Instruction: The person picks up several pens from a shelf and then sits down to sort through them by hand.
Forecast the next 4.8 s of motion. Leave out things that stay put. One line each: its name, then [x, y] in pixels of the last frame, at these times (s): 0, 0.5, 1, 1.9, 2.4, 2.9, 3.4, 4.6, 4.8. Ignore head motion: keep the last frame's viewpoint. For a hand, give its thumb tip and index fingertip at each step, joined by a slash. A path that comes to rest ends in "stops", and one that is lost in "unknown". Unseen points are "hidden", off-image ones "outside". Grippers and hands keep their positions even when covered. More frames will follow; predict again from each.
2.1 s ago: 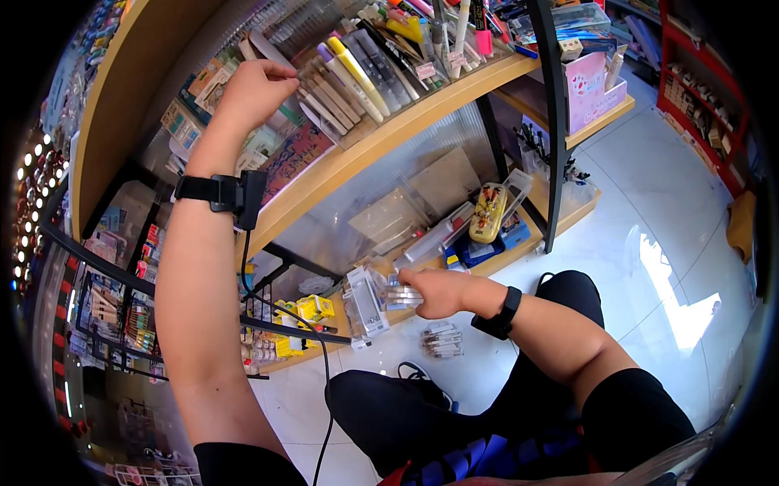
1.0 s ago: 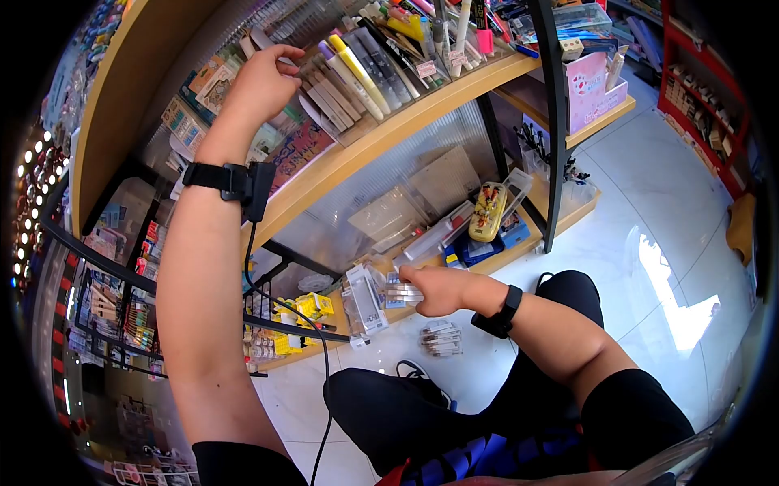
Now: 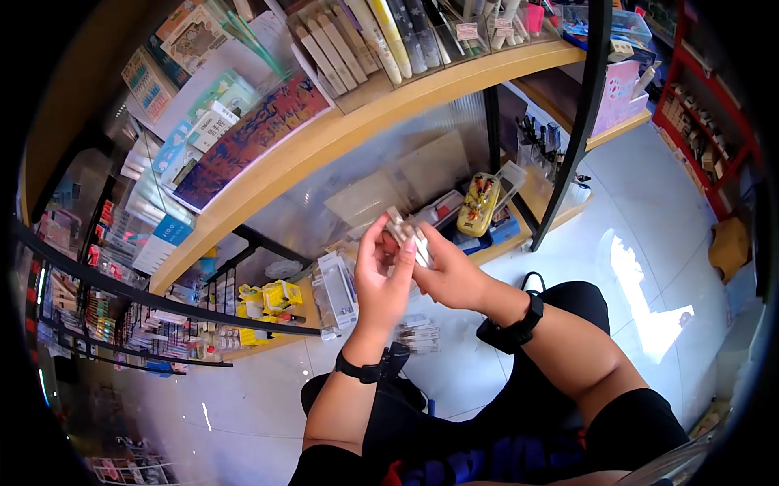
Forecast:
bunch of pens in clear cases: [411, 241] [434, 243] [475, 228] [435, 288] [440, 287] [444, 265] [454, 268] stops
white cased pen: hidden hidden hidden [424, 286] [408, 274] [336, 219] [302, 12] [347, 35] [348, 34]
left hand: [412, 240]/[390, 213] [418, 237]/[417, 218] [459, 220]/[458, 205] [385, 252]/[393, 242] [359, 247]/[366, 232] [216, 192]/[216, 162] outside outside outside
right hand: [403, 261]/[402, 230] [421, 260]/[427, 246] [461, 237]/[462, 240] [409, 278]/[412, 292] [416, 263]/[416, 297] [425, 242]/[423, 274] [433, 243]/[429, 275] stops

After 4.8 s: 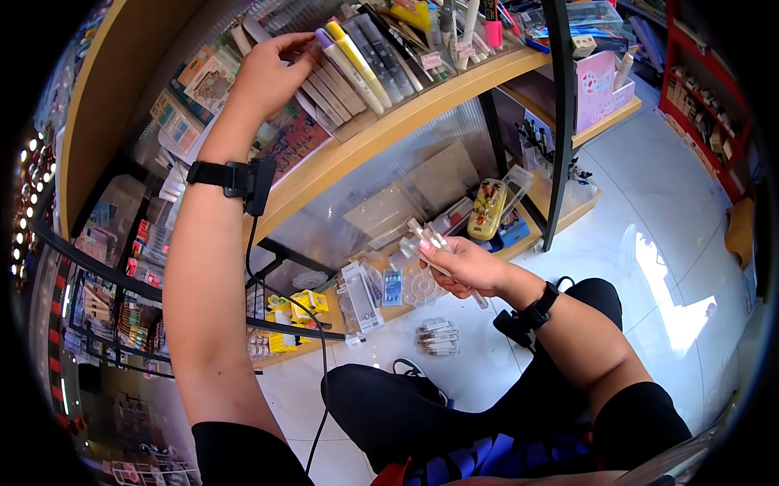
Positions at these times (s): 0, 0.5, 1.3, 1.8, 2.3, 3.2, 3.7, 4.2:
white cased pen: hidden hidden [431, 252] [425, 256] [412, 258] [306, 91] [317, 100] [320, 103]
left hand: [319, 49]/[311, 37] [308, 45]/[296, 30] [423, 228]/[416, 219] [408, 238]/[408, 223] [395, 250]/[382, 231] [286, 62]/[275, 50] [296, 71]/[284, 62] [298, 62]/[282, 51]
right hand: [422, 240]/[423, 268] [423, 239]/[425, 268] [426, 230]/[433, 258] [427, 228]/[435, 264] [431, 225]/[437, 259] [434, 221]/[439, 250] stops

